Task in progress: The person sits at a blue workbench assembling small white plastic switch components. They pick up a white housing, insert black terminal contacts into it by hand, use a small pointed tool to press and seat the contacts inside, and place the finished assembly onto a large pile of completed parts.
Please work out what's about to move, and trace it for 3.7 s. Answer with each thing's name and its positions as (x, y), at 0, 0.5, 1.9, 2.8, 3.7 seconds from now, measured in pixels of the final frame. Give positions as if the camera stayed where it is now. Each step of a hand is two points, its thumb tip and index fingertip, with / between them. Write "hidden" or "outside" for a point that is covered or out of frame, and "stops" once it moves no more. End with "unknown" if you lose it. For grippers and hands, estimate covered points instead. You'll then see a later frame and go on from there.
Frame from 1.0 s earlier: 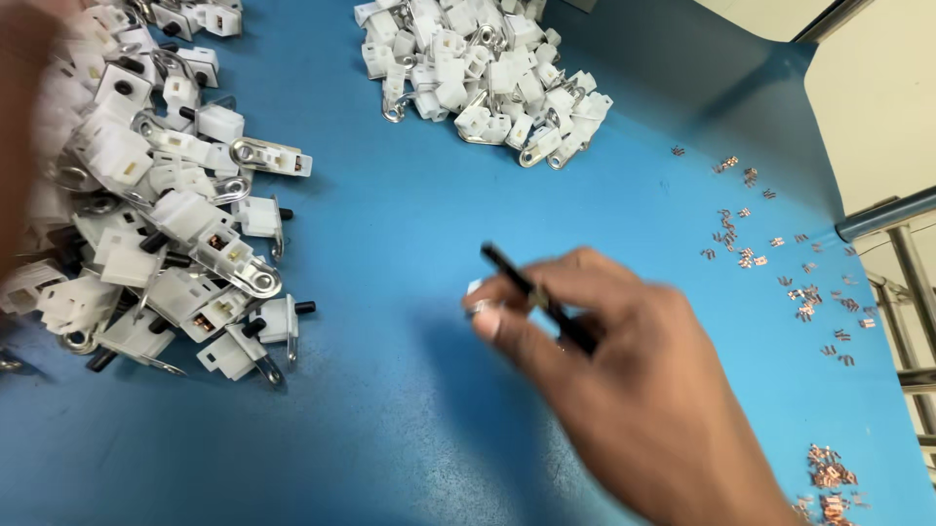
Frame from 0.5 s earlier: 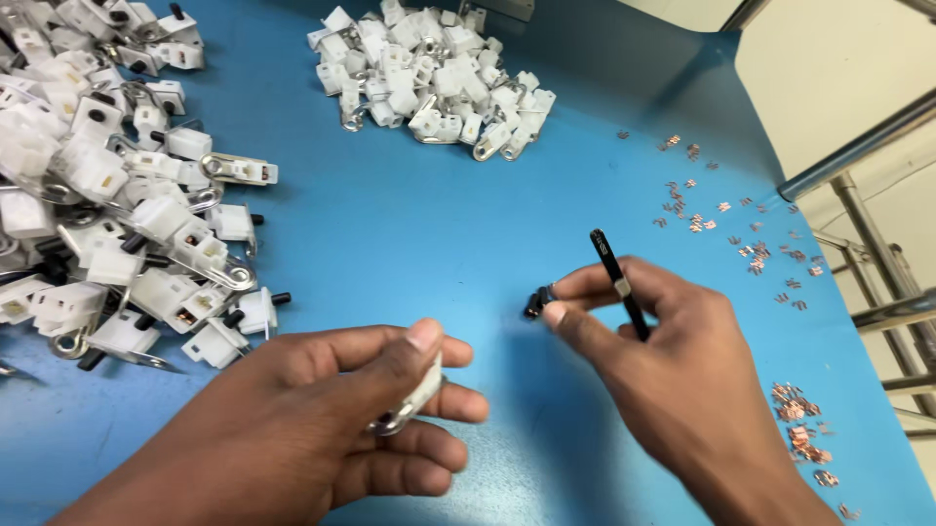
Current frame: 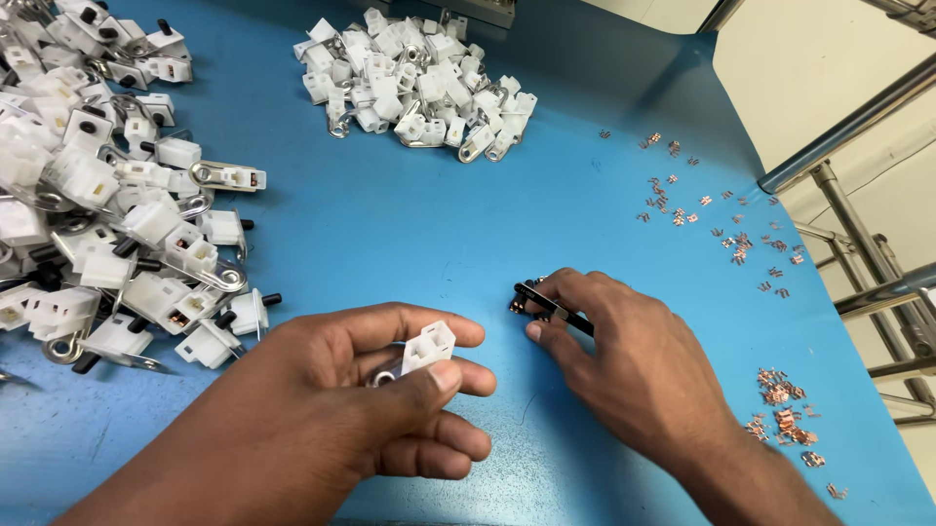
black pointed tweezers: (556, 308) (583, 261) (635, 186) (419, 108) (557, 239)
white switch housing with metal lug: (421, 352) (430, 340) (465, 357) hidden hidden
small black terminal contact: hidden (468, 331) (510, 346) hidden hidden
white switch housing with metal lug: hidden hidden hidden (418, 132) (463, 422)
left hand: (465, 364)/(461, 351) (487, 350)/(494, 324) (529, 385)/(534, 368) (216, 81)/(182, 58) (484, 456)/(452, 468)
right hand: (540, 332)/(550, 309) (519, 308)/(517, 326) (508, 157)/(504, 146) (406, 145)/(437, 119) (504, 271)/(498, 252)

